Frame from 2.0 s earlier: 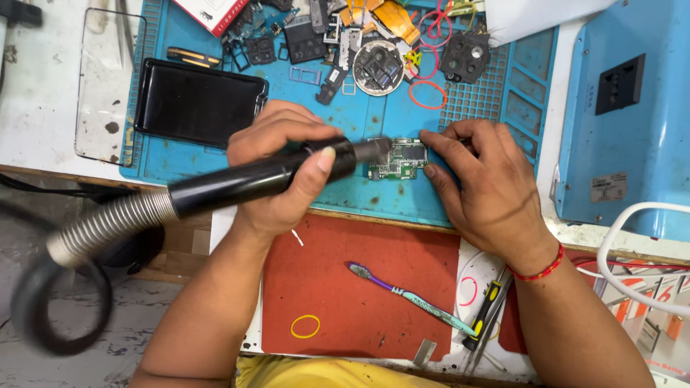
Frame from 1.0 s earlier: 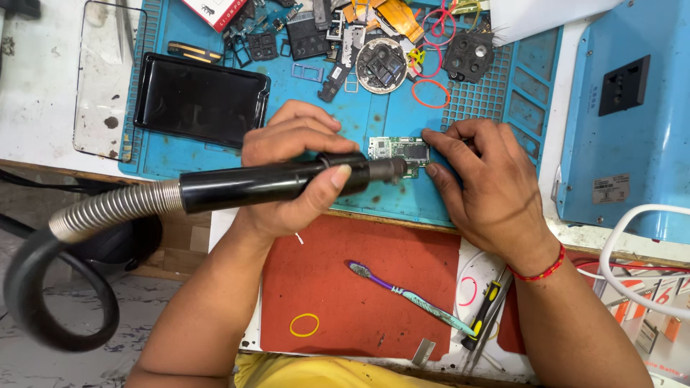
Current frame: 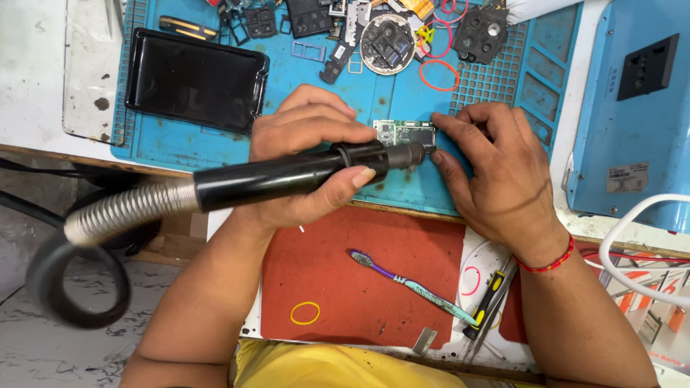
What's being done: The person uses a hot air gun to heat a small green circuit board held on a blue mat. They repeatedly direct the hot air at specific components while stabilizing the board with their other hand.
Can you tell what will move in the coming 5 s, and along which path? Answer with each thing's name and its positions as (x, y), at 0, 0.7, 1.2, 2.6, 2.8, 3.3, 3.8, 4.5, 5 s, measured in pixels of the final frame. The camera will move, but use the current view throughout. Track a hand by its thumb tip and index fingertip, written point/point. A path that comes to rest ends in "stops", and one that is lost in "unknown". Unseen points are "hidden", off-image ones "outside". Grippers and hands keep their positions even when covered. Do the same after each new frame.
black hot air gun: (272, 178) (270, 175) (271, 164) (269, 168) (266, 165) (266, 170) (256, 166) (251, 166) (248, 160)
left hand: (368, 170)/(362, 129) (365, 164)/(362, 126) (364, 157)/(357, 123) (361, 160)/(357, 123) (359, 157)/(354, 123) (359, 156)/(355, 122) (350, 151)/(346, 120) (343, 155)/(345, 132) (346, 144)/(343, 119)

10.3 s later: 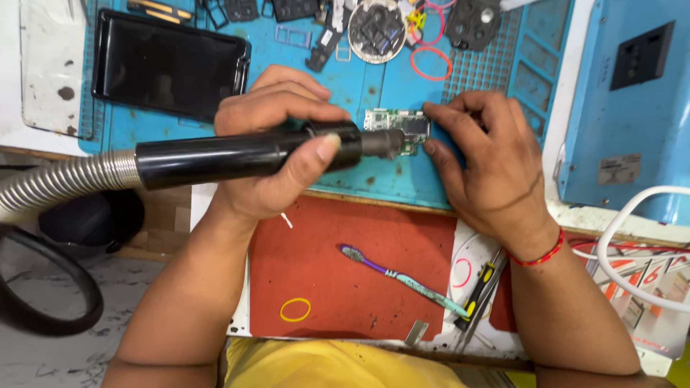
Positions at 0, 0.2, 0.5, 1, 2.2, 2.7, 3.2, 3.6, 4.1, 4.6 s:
left hand: (335, 138)/(331, 109) (334, 132)/(331, 105) (339, 147)/(336, 116) (346, 140)/(339, 111) (340, 142)/(340, 110) (341, 145)/(340, 114) (349, 144)/(342, 111) (335, 137)/(331, 109) (337, 133)/(333, 106) (343, 143)/(337, 111)

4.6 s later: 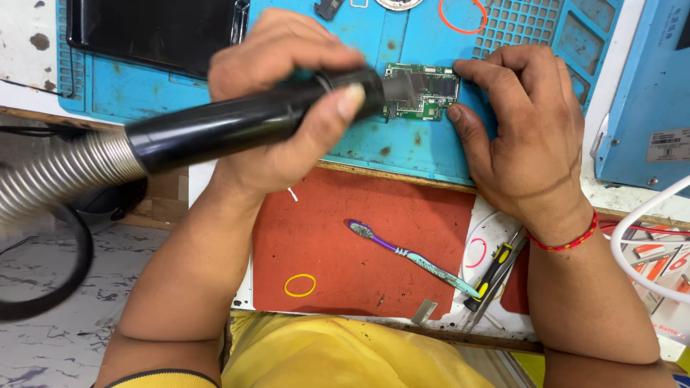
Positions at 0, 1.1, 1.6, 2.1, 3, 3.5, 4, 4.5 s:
black hot air gun: (233, 123) (230, 110) (239, 125) (239, 122) (230, 115) (238, 118) (237, 122) (226, 109)
left hand: (358, 106)/(352, 68) (351, 91)/(345, 56) (357, 112)/(357, 75) (359, 109)/(355, 77) (350, 97)/(343, 64) (352, 103)/(352, 68) (349, 107)/(349, 72) (353, 89)/(346, 57)

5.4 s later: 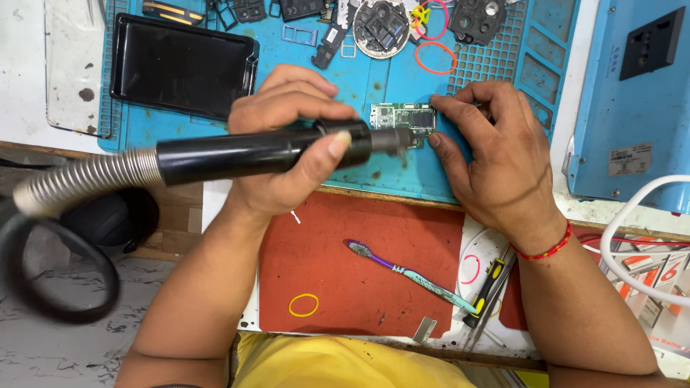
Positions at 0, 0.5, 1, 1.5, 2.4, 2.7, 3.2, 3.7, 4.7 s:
black hot air gun: (246, 154) (246, 155) (248, 162) (241, 148) (246, 153) (231, 144) (230, 148) (246, 156) (232, 154)
left hand: (346, 139)/(343, 110) (348, 139)/(342, 110) (351, 147)/(343, 113) (343, 131)/(335, 101) (344, 138)/(341, 106) (334, 125)/(331, 97) (326, 124)/(331, 101) (330, 131)/(333, 106) (331, 144)/(331, 118)

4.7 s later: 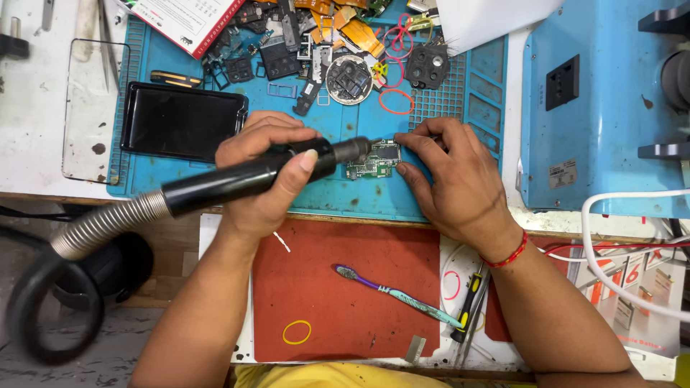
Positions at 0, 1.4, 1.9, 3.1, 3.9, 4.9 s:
right hand: (401, 171)/(400, 138) (419, 217)/(425, 199) (403, 172)/(395, 140) (405, 167)/(395, 138) (400, 174)/(389, 142) (403, 174)/(396, 142)

